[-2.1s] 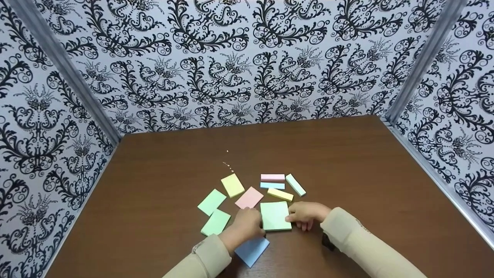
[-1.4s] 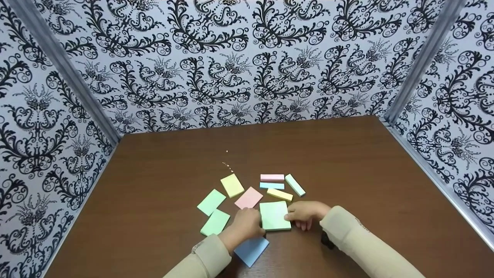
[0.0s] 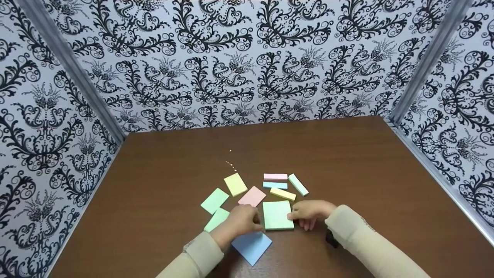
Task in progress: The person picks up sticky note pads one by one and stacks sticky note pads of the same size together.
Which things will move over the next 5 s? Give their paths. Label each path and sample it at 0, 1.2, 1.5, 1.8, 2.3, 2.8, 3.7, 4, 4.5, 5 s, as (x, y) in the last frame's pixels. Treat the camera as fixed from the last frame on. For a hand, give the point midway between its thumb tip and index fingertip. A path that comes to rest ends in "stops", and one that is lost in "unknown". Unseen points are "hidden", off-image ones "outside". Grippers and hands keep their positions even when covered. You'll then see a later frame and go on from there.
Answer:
large blue square sticky note pad: (252, 246) (255, 248) (256, 249) (257, 247) (259, 248) (274, 252) (280, 250) stops
left hand: (259, 229) (255, 242) (256, 241) (253, 236) (251, 246) (264, 251) (265, 254) stops
right hand: (294, 221) (301, 233) (286, 241) (274, 253) (274, 253) (281, 257) (296, 253) (300, 252) (300, 253) (295, 250)

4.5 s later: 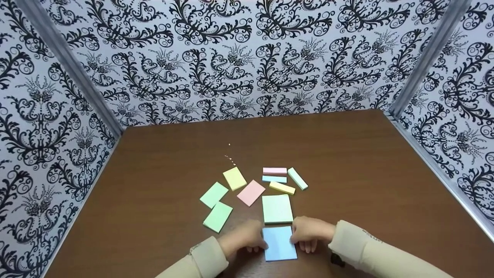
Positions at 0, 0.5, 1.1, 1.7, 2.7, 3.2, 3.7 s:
large blue square sticky note pad: (279, 243) (279, 242) (278, 240) (275, 243) (265, 252) (258, 244) (256, 242)
left hand: (266, 250) (266, 249) (267, 244) (260, 244) (237, 241) (234, 239) (233, 239)
right hand: (299, 246) (294, 243) (292, 240) (287, 241) (267, 256) (255, 249) (249, 246)

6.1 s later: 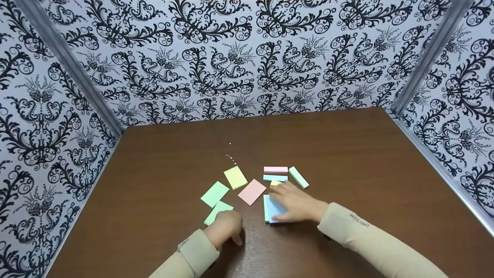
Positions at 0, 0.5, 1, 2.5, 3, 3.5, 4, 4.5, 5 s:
left hand: (238, 240) (260, 216) (262, 214) (264, 217) (265, 212) stops
right hand: (274, 207) (285, 209) (280, 218) (283, 218) (288, 217) (288, 216) (287, 213) stops

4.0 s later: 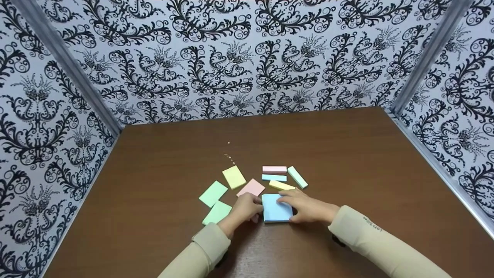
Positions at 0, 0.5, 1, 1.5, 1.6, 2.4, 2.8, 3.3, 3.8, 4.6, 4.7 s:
left hand: (265, 211) (264, 211) (266, 213) (267, 214) (267, 214) (266, 216) (263, 214) (247, 201) (245, 199) (255, 189) (257, 189)
right hand: (286, 212) (285, 211) (285, 211) (284, 211) (284, 211) (286, 211) (289, 198) (293, 190) (292, 191) (284, 190) (282, 190)

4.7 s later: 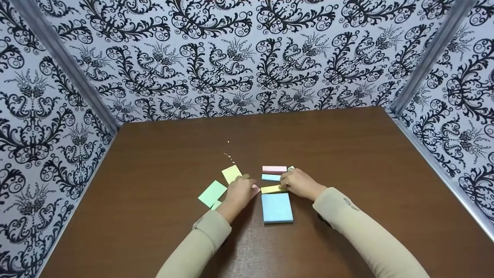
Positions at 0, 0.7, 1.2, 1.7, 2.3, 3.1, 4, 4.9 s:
narrow blue sticky note pad: (272, 178) (272, 178) (272, 178) (272, 178) (274, 178) (274, 177) (272, 186) (271, 187)
right hand: (282, 190) (281, 190) (281, 190) (282, 186) (283, 182) (284, 180) (283, 186) (282, 188)

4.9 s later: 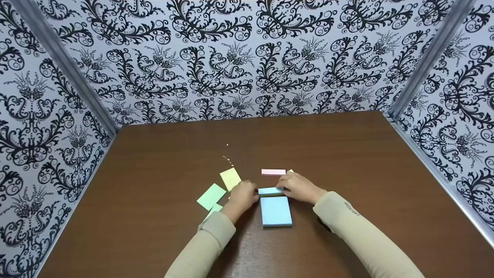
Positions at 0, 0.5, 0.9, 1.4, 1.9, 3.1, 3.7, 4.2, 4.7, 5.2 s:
narrow green sticky note pad: (290, 171) (290, 171) (290, 171) (290, 171) (290, 171) (296, 179) (297, 179) (296, 181) (282, 186) (274, 189)
right hand: (281, 192) (281, 192) (281, 192) (280, 193) (280, 192) (306, 191) (308, 193) (309, 194) (293, 192) (285, 191)

